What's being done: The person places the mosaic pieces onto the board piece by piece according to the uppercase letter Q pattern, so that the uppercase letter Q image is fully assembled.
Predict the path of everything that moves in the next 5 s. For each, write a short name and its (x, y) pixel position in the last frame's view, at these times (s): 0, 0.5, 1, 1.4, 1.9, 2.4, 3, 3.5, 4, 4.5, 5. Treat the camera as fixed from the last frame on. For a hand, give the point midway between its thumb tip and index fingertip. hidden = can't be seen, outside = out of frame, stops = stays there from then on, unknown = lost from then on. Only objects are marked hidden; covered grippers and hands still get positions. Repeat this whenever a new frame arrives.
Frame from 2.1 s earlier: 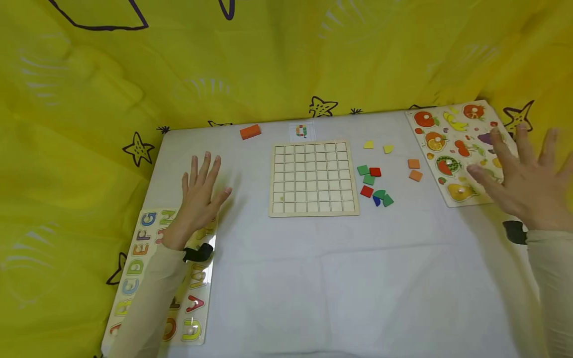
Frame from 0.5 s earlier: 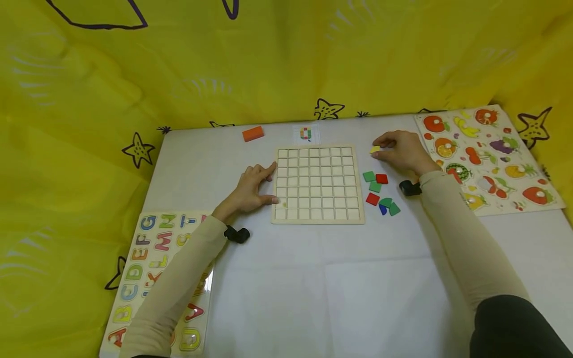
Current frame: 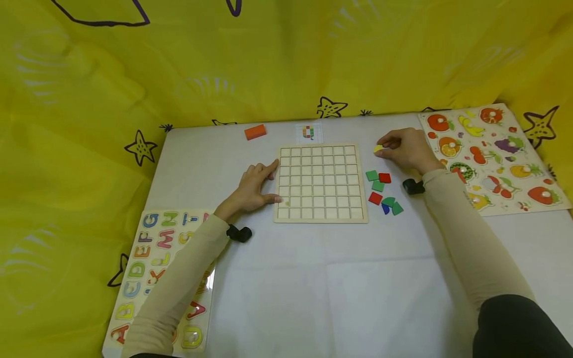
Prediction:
yellow quarter-circle mosaic piece: (378, 148) (374, 143) (353, 146) (328, 152) (309, 158) stops
right hand: (382, 149) (379, 144) (358, 146) (334, 152) (316, 158) (312, 159) (313, 160) (338, 148) (380, 162) (391, 181) (395, 177)

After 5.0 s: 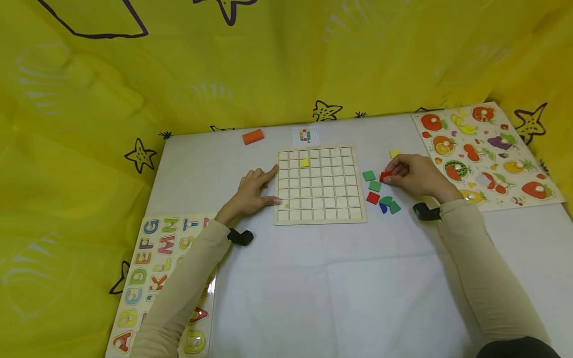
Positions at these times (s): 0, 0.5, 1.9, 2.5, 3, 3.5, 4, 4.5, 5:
red square mosaic piece: (385, 177) (369, 159) (315, 159) stops
right hand: (391, 176) (372, 160) (322, 159) (321, 162) (322, 161) (323, 160) (368, 150) (402, 152) (397, 155)

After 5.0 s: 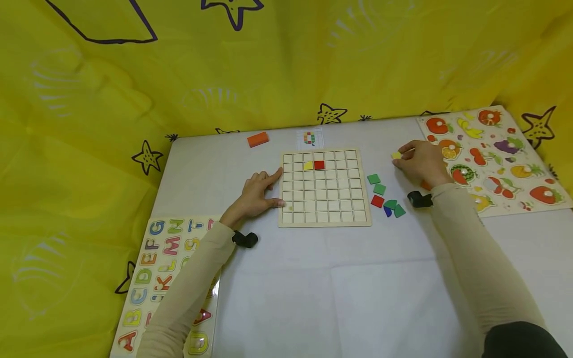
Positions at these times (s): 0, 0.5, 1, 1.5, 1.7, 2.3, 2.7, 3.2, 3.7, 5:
yellow quarter-circle mosaic piece: (397, 156) (392, 157) (377, 153) (357, 153) (348, 155) (331, 163) stops
right hand: (402, 158) (396, 157) (382, 153) (360, 154) (352, 156) (335, 164) (333, 165) (332, 164) (335, 163) (381, 179)

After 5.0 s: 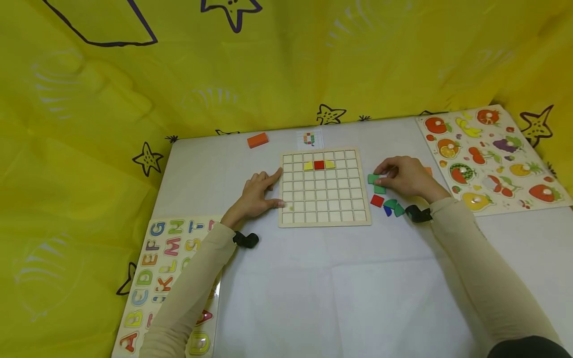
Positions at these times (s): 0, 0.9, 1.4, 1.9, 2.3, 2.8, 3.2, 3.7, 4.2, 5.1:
green square mosaic piece: (373, 179) (367, 165) (355, 161) (346, 163) (338, 170) (333, 171) stops
right hand: (380, 179) (369, 163) (362, 161) (353, 163) (345, 170) (339, 172) (338, 173) (338, 173) (351, 169) (385, 190)

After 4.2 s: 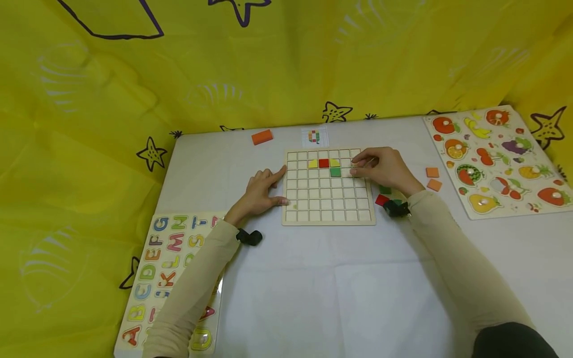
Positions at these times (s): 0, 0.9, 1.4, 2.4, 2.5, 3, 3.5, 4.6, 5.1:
green square mosaic piece: (385, 190) (386, 189) (387, 178) (353, 172) (349, 173) (339, 181) stops
right hand: (357, 168) (391, 190) (389, 174) (360, 173) (357, 174) (346, 183) (344, 183) (383, 187) (389, 202)

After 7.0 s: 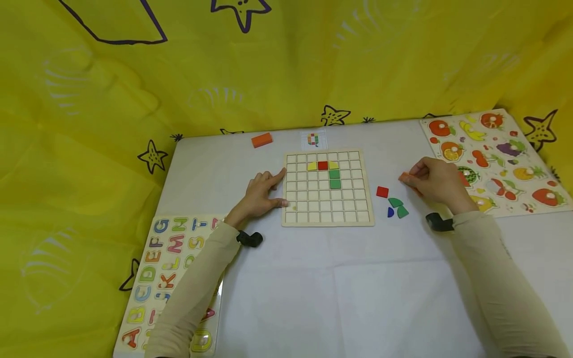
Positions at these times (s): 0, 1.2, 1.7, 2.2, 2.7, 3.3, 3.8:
orange square mosaic piece: (405, 177) (322, 172) (312, 174) stops
right hand: (413, 177) (329, 174) (317, 174) (318, 175) (340, 175) (409, 183) (424, 192)

